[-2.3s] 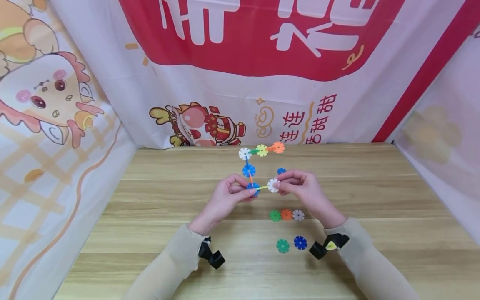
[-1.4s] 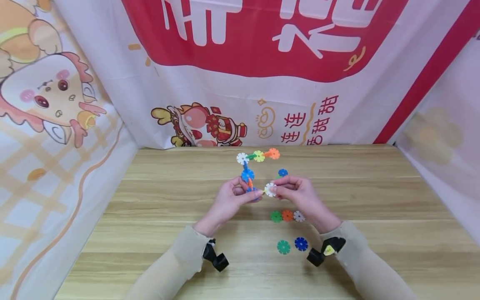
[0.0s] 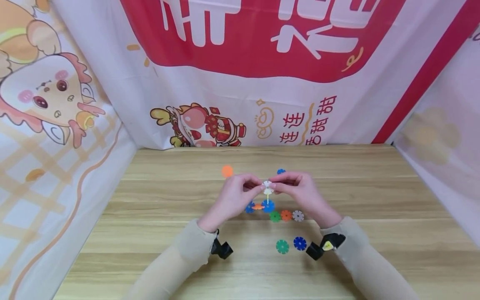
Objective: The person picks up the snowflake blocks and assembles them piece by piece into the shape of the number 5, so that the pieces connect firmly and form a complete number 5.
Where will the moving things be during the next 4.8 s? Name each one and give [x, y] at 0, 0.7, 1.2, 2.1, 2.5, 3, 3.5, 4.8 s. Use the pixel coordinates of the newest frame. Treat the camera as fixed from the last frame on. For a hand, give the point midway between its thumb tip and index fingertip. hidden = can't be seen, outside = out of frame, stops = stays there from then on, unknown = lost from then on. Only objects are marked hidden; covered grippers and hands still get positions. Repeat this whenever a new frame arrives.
multicolored snowflake block chain: [251, 207] [259, 200] [245, 204] [244, 206] [243, 207] [243, 207] [241, 212] [238, 209]
white snowflake block: [268, 187] [257, 177] [259, 181] [261, 186] [260, 186] [261, 187] [261, 192] [258, 191]
orange snowflake block: [287, 216] [285, 214] [286, 213] [272, 182] [272, 182] [271, 182] [270, 186] [267, 185]
left hand: [261, 186] [251, 177] [254, 179] [256, 183] [256, 183] [256, 184] [257, 189] [254, 189]
right hand: [267, 181] [279, 213] [279, 214] [272, 182] [272, 183] [272, 182] [270, 187] [292, 214]

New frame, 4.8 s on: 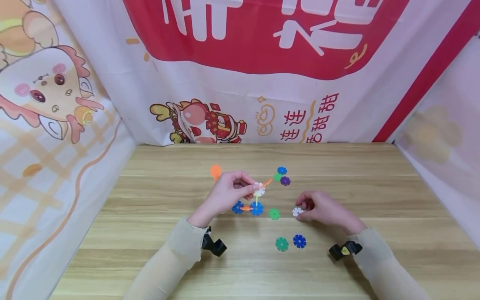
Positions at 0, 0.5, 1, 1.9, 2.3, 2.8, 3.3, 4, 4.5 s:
multicolored snowflake block chain: [239, 207] [239, 209] [238, 210] [239, 211] [241, 210] [241, 218] [248, 218] [240, 216] [245, 221]
white snowflake block: [259, 189] [260, 191] [259, 192] [259, 192] [260, 191] [257, 196] [250, 191] [247, 195] [249, 199]
orange snowflake block: [268, 182] [269, 185] [268, 186] [267, 187] [268, 187] [262, 189] [253, 183] [251, 187] [253, 190]
white snowflake block: [298, 212] [288, 185] [278, 181] [275, 183] [275, 183] [268, 182] [255, 174] [257, 179] [259, 182]
green snowflake block: [275, 214] [275, 214] [275, 214] [275, 214] [275, 214] [275, 214] [275, 214] [273, 190] [269, 180]
left hand: [254, 186] [255, 188] [255, 190] [256, 189] [256, 188] [258, 182] [248, 174] [253, 177] [256, 180]
right hand: [292, 212] [286, 183] [275, 176] [271, 179] [272, 177] [268, 178] [267, 203] [270, 190] [271, 181]

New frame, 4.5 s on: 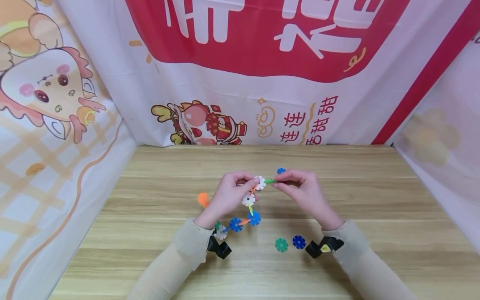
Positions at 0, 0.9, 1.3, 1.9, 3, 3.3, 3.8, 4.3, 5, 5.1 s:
white snowflake block: [249, 199] [247, 198] [248, 199] [248, 199] [249, 202] [248, 202] [245, 200] [246, 203] [238, 205] [237, 204]
orange snowflake block: [253, 191] [252, 190] [253, 191] [253, 191] [254, 195] [253, 195] [251, 195] [250, 195] [240, 196] [238, 196]
white snowflake block: [259, 182] [257, 182] [259, 184] [258, 183] [259, 186] [258, 186] [256, 185] [255, 186] [243, 189] [242, 189]
green snowflake block: [269, 181] [268, 181] [269, 183] [269, 182] [269, 185] [267, 185] [264, 185] [263, 184] [250, 183] [249, 182]
purple snowflake block: [285, 182] [285, 182] [285, 181] [286, 178] [277, 184] [276, 185] [273, 186] [270, 182] [256, 176] [255, 176]
left hand: [256, 181] [254, 181] [256, 182] [255, 182] [256, 184] [255, 185] [253, 183] [252, 182] [251, 175] [250, 174]
right hand: [270, 182] [280, 172] [280, 181] [282, 176] [275, 179] [274, 181] [271, 182] [268, 178] [271, 202] [271, 218]

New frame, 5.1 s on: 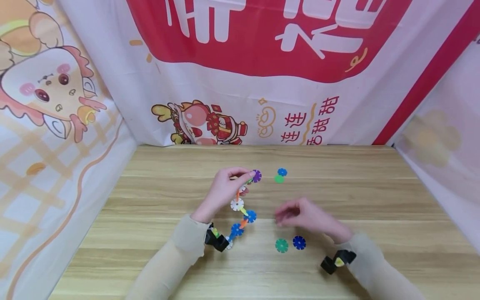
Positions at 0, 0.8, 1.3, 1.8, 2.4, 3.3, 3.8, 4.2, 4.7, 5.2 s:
multicolored snowflake block chain: [250, 216] [259, 214] [263, 218] [270, 220] [269, 223] [265, 220] stops
white snowflake block: [237, 204] [244, 206] [247, 209] [253, 212] [252, 216] [248, 213] stops
orange snowflake block: [239, 196] [243, 197] [246, 200] [251, 203] [250, 206] [246, 203] stops
white snowflake block: [242, 189] [243, 189] [247, 191] [249, 194] [248, 198] [245, 194] stops
dark green snowflake block: [281, 245] [282, 228] [276, 177] [270, 177] [268, 180] [266, 178] stops
dark blue snowflake block: [299, 242] [299, 242] [299, 242] [299, 242] [299, 242] [299, 242] [299, 242] [297, 239] [284, 190] [275, 177]
right hand: [272, 219] [275, 227] [276, 178] [269, 178] [267, 182] [278, 199] [294, 241] [292, 237] [281, 189] [273, 174]

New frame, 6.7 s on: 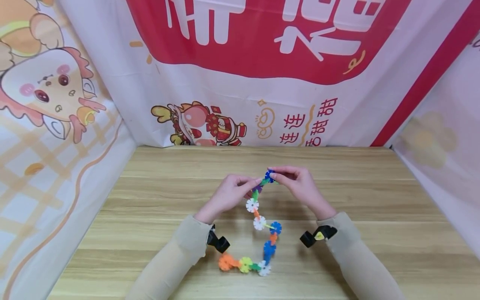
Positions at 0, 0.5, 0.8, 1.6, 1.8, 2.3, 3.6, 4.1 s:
green snowflake block: [255, 197] [250, 197] stops
purple snowflake block: [258, 187] [252, 188] [249, 190] [245, 191] [246, 190] [245, 191] [251, 190] [251, 190]
dark green snowflake block: [263, 182] [258, 183] stops
dark blue snowflake block: [270, 176] [265, 177] [261, 177] stops
light green snowflake block: hidden hidden hidden [281, 180] [281, 181] [268, 178] stops
left hand: [258, 184] [253, 178] [255, 176] [251, 175] [251, 175] [253, 176] stops
right hand: [267, 172] [265, 173] [266, 171] [278, 179] [278, 180] [268, 179] stops

